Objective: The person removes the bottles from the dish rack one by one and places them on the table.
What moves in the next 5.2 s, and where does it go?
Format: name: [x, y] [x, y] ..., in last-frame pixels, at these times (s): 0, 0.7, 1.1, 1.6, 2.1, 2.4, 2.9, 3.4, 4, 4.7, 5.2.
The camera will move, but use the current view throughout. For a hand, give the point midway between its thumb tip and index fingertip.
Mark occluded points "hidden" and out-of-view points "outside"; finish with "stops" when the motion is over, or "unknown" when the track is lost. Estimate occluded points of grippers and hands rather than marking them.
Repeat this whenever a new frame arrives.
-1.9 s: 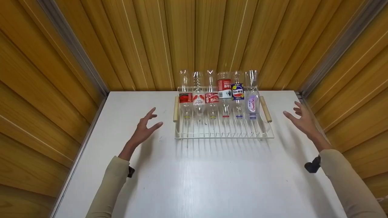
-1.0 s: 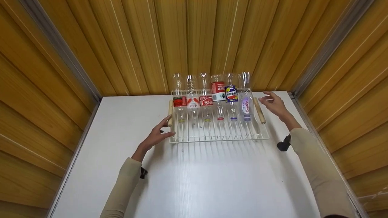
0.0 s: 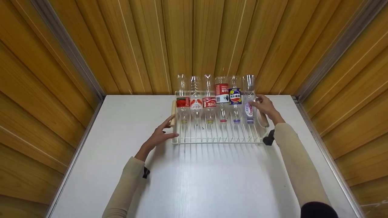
clear water bottle with purple label: [249, 100] [248, 100] [249, 99] [251, 94] [252, 94] [251, 95] [243, 101] [232, 110] [225, 121] [224, 130] [218, 133]
left hand: [179, 126] [180, 126] [179, 126] [180, 126] [179, 126] [179, 126] [179, 126] [179, 126] [179, 125] [180, 123] [199, 135]
right hand: [257, 100] [253, 101] [254, 99] [255, 95] [255, 95] [254, 96] [246, 103] [237, 111] [232, 122] [229, 131] [224, 137]

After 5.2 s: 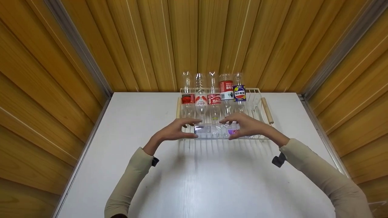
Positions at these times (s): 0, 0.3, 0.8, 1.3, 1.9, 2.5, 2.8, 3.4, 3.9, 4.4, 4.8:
clear water bottle with purple label: [222, 130] [219, 134] [219, 136] [213, 135] [201, 123] [171, 101] [160, 101] [165, 103] [166, 104] stops
left hand: [203, 131] [209, 137] [211, 140] [204, 140] [193, 131] [173, 117] [166, 112] [169, 114] [170, 114] stops
right hand: [228, 133] [225, 137] [226, 138] [241, 119] [266, 107] [272, 111] [272, 113] stops

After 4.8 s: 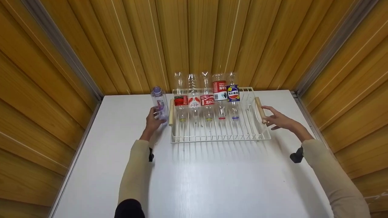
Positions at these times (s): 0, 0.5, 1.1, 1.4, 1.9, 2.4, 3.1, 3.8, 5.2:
left hand: [165, 116] [165, 116] [156, 119] [151, 126] [162, 128] [177, 130] stops
right hand: [266, 114] [266, 114] [265, 114] [266, 114] [266, 113] [267, 114] [265, 110] [244, 104] [240, 108]

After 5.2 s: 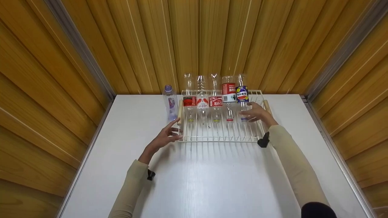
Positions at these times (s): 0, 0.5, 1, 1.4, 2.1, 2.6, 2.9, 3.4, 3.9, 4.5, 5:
clear Pepsi bottle with blue label: [242, 97] [247, 95] [247, 92] [240, 92] [226, 101] [220, 117] [220, 121] [220, 124] [217, 129] [215, 132] [214, 132]
left hand: [184, 129] [184, 129] [184, 129] [183, 129] [184, 129] [184, 129] [184, 129] [179, 116] [198, 132] [202, 138] [202, 137]
right hand: [248, 111] [251, 108] [250, 106] [246, 105] [243, 109] [242, 116] [241, 119] [241, 122] [237, 125] [236, 129] [236, 128]

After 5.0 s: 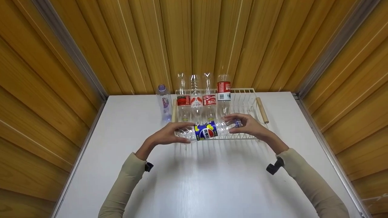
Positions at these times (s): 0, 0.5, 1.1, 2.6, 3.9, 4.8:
clear Pepsi bottle with blue label: [209, 130] [206, 128] [187, 117] [144, 114] [151, 107] [152, 106]
left hand: [196, 136] [193, 133] [175, 125] [154, 127] [157, 119] [145, 122]
right hand: [230, 127] [231, 125] [250, 111] [268, 114] stops

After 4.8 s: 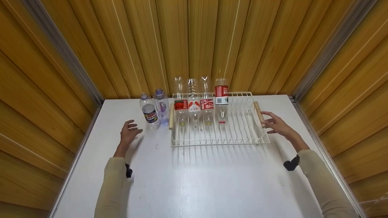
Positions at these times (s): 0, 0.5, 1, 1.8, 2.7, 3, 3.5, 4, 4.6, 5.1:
left hand: [141, 127] [143, 133] [168, 129] [177, 132] stops
right hand: [265, 118] [265, 118] [265, 118] [265, 118] [265, 109] [254, 105] [235, 109] [229, 111] [227, 111] [230, 108]

